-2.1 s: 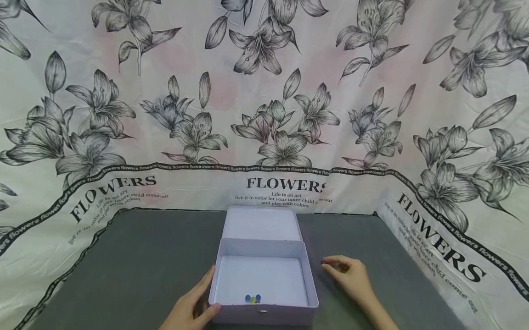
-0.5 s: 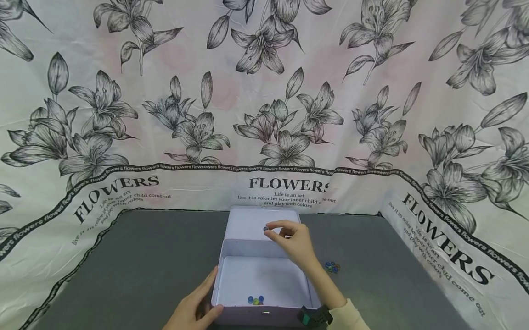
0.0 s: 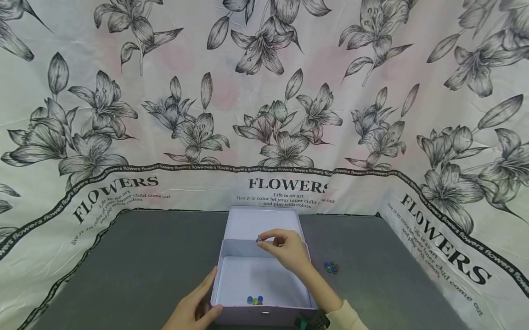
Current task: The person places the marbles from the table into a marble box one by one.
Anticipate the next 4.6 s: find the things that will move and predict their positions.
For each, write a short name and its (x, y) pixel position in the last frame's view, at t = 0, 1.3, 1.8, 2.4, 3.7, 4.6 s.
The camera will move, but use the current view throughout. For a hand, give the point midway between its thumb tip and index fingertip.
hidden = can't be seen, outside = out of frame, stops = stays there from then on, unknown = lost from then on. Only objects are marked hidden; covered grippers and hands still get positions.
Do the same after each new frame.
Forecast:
dark blue glass marble: (258, 240) (248, 296) stops
right hand: (262, 240) (262, 259) (267, 240) (293, 236) (337, 265) (337, 270)

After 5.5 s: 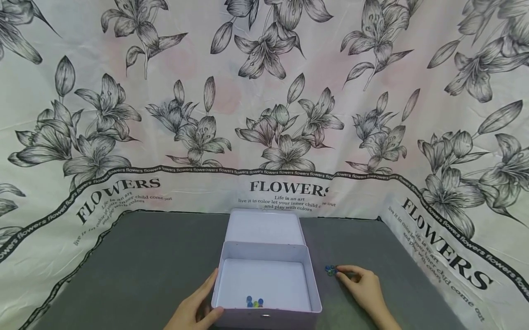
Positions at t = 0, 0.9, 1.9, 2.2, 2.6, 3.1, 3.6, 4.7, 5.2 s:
bright blue glass marble: (335, 273) (321, 247) (279, 233) (266, 235) (254, 241) (251, 265) (249, 296) stops
right hand: (339, 269) (326, 248) (285, 232) (272, 231) (262, 238) (260, 261) (263, 266) (281, 245) (313, 247)

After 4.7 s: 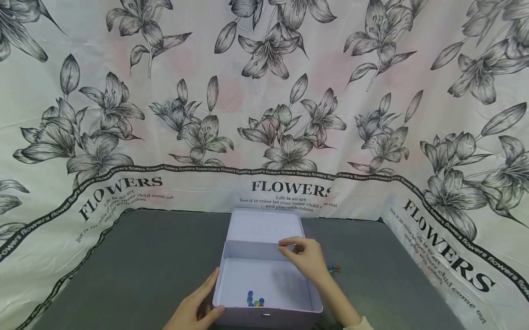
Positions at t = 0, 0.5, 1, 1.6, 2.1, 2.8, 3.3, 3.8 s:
green glass marble: (331, 273) (331, 273) (331, 273) hidden hidden (332, 273) (331, 272) (332, 261)
right hand: (283, 245) (314, 247) (331, 256) (334, 264) (332, 269) (334, 273) (334, 271) (334, 260)

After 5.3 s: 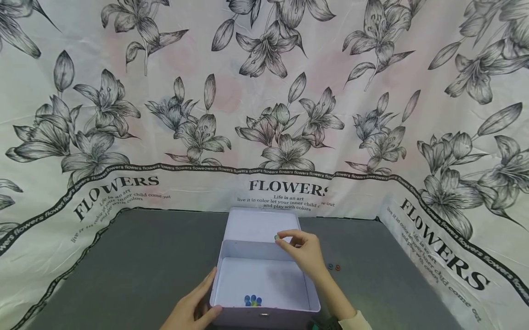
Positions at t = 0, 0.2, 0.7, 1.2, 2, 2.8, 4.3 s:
green glass marble: (277, 238) (270, 234) (259, 234) (254, 252) (254, 274) (249, 293) (249, 293)
right hand: (281, 237) (274, 234) (263, 234) (258, 253) (260, 274) (263, 249) (340, 261)

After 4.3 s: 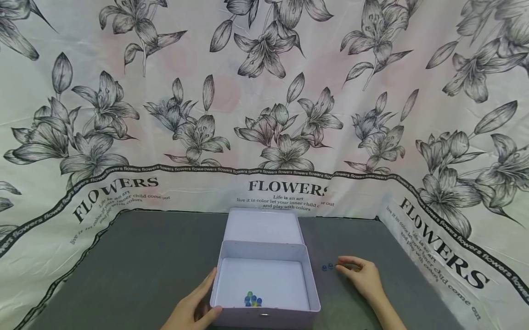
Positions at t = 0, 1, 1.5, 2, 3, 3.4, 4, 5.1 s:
amber glass marble: (337, 266) (336, 266) (333, 259) (320, 246) (265, 231) (257, 239) (256, 266) (252, 291)
right hand: (340, 261) (339, 263) (336, 257) (324, 245) (270, 231) (261, 238) (260, 264) (264, 247)

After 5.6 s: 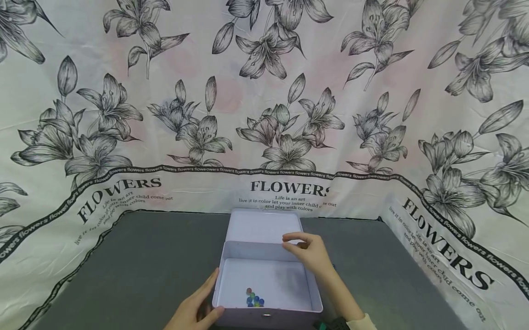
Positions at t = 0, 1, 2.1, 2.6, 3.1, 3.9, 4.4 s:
blue glass marble: (332, 267) (332, 267) (332, 267) (331, 266) (333, 256) (325, 245) (291, 245)
right hand: (287, 240) (341, 254) (335, 266) (335, 264) (337, 255) (329, 245) (296, 244)

